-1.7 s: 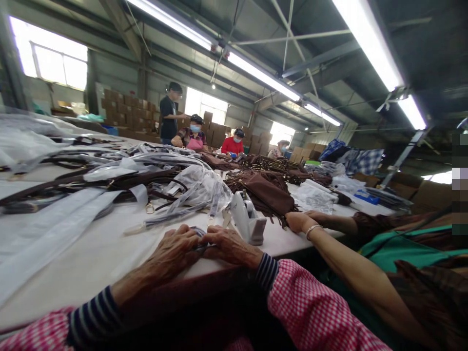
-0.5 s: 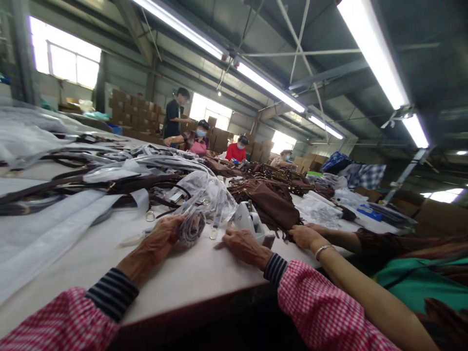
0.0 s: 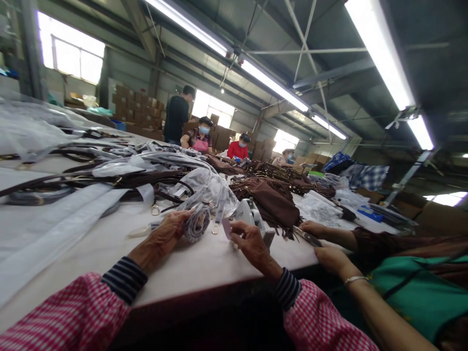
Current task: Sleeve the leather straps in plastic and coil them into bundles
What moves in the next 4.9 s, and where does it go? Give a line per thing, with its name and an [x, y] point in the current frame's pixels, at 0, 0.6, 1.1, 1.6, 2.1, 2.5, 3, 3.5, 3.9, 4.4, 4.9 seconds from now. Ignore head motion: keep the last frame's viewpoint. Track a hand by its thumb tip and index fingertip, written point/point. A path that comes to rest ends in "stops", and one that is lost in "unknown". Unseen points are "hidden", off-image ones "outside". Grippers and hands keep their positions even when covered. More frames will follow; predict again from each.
plastic-sleeved leather strap: [196, 223] [195, 223] [197, 226] [198, 229] [211, 238] [210, 239] [203, 240] [205, 237] [206, 241] [207, 234] [195, 231]
cream paper strip: [227, 228] [208, 227] [205, 229] [202, 226] [214, 240] hidden hidden hidden hidden [210, 232] [201, 230]
left hand: [199, 212]/[201, 215] [199, 214]/[199, 218] [200, 215]/[202, 217] [205, 218]/[201, 225] [213, 246]/[208, 251] [209, 244]/[207, 246] [214, 237]/[207, 232] [213, 250]/[212, 250] [209, 248]/[213, 245] [209, 248]/[204, 253] [203, 230]/[200, 235]
right hand: [231, 235]/[226, 233] [211, 225]/[212, 232] [200, 251]/[206, 257] [203, 233]/[206, 239] [211, 255]/[208, 258] [213, 249]/[209, 252] [207, 246]/[207, 242] [209, 244]/[210, 247] [211, 245]/[209, 250] [211, 246]/[204, 251] [213, 239]/[202, 227]

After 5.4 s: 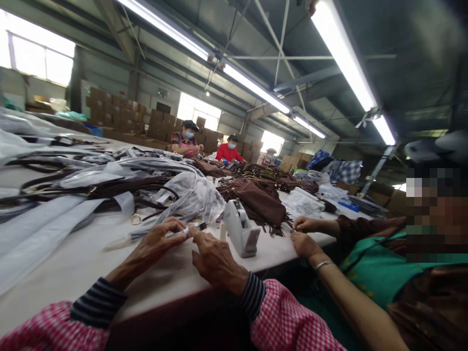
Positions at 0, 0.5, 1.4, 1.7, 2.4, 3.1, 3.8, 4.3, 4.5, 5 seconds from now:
plastic-sleeved leather strap: [179, 234] [188, 238] [186, 232] [189, 230] [184, 232] [181, 237] [180, 237] [187, 253] [180, 261] [169, 110]
cream paper strip: [186, 233] [194, 236] [192, 231] [193, 228] [189, 229] [187, 229] [186, 244] [184, 256] [183, 262] hidden
piece of clear tape: hidden [253, 225] [256, 242] [241, 246] [193, 229] hidden hidden hidden hidden hidden
left hand: [191, 232]/[185, 239] [197, 238]/[191, 241] [194, 233]/[191, 236] [196, 230]/[192, 237] [189, 231]/[187, 235] [186, 225]/[186, 235] [190, 238]/[187, 238] [186, 263]/[182, 260] [172, 266]/[173, 256] [144, 250]/[141, 255]
right hand: [199, 250]/[192, 224] [256, 223]/[257, 230] [255, 237]/[261, 244] [241, 244]/[246, 252] [189, 226]/[199, 234] [192, 229]/[197, 236] [194, 234]/[193, 233] [208, 246]/[202, 245] [192, 264]/[198, 259] [167, 159]/[171, 158]

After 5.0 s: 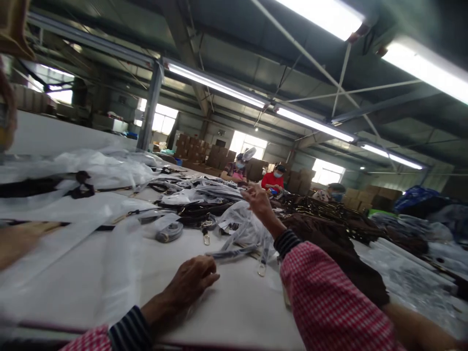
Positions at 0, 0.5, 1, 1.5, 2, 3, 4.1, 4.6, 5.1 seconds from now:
plastic-sleeved leather strap: hidden [230, 236] [241, 207] [260, 267] [237, 270] [366, 328] [466, 324] [399, 323] [386, 350]
left hand: [216, 275]/[213, 279] [215, 257]/[219, 248] [232, 257]/[228, 260] [237, 244]/[237, 257] [226, 218]/[226, 221] [398, 298]/[383, 310] [438, 258]/[402, 250] [364, 253]/[354, 261] [414, 284]/[399, 342]
right hand: [241, 193]/[242, 191] [236, 242]/[229, 240] [249, 209]/[246, 209] [275, 290]/[269, 296] unknown

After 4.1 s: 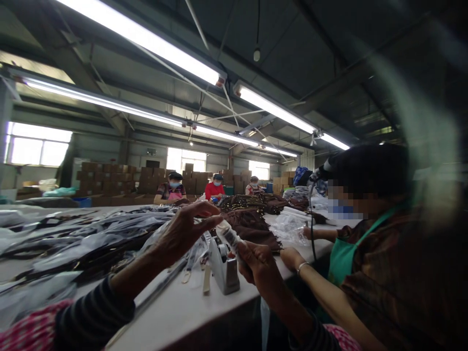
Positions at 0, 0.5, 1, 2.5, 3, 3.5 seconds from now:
plastic-sleeved leather strap: [234, 241] [222, 257] [205, 276] [201, 276] [212, 334] [210, 314]
left hand: [221, 215]/[219, 217] [207, 227]/[205, 234] [212, 233]/[212, 267] [211, 267]/[211, 268] unknown
right hand: [237, 240]/[235, 262] [230, 266]/[233, 284] [227, 268]/[224, 261] [186, 306]/[180, 341] outside/[215, 332] [216, 296]/[212, 312]

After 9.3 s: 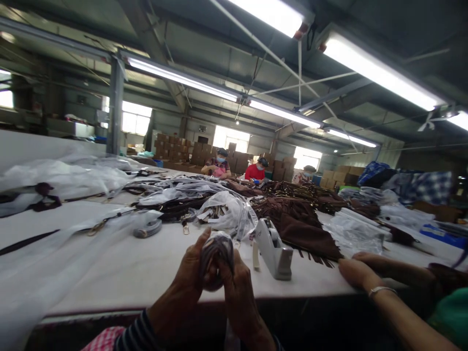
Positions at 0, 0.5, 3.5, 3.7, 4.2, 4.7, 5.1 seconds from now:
plastic-sleeved leather strap: [217, 260] [218, 264] [202, 263] [204, 263] [207, 267] [207, 263] [210, 262]
right hand: [220, 256]/[217, 261] [230, 265]/[226, 266] [214, 276]/[214, 277] [213, 275]/[215, 273] [209, 276]/[211, 270] [218, 270]/[213, 270] [223, 269]/[218, 259]

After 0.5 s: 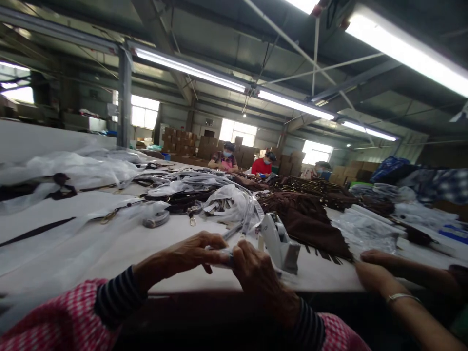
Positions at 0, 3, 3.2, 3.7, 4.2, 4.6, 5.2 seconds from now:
plastic-sleeved leather strap: [223, 256] [208, 254] [210, 254] [212, 258] [212, 254] [216, 253] [220, 248]
right hand: [236, 258]/[231, 259] [219, 267]/[220, 268] [218, 266]/[220, 264] [214, 266]/[216, 261] [224, 262]/[219, 261] [229, 261]/[224, 251] [264, 252]/[260, 258]

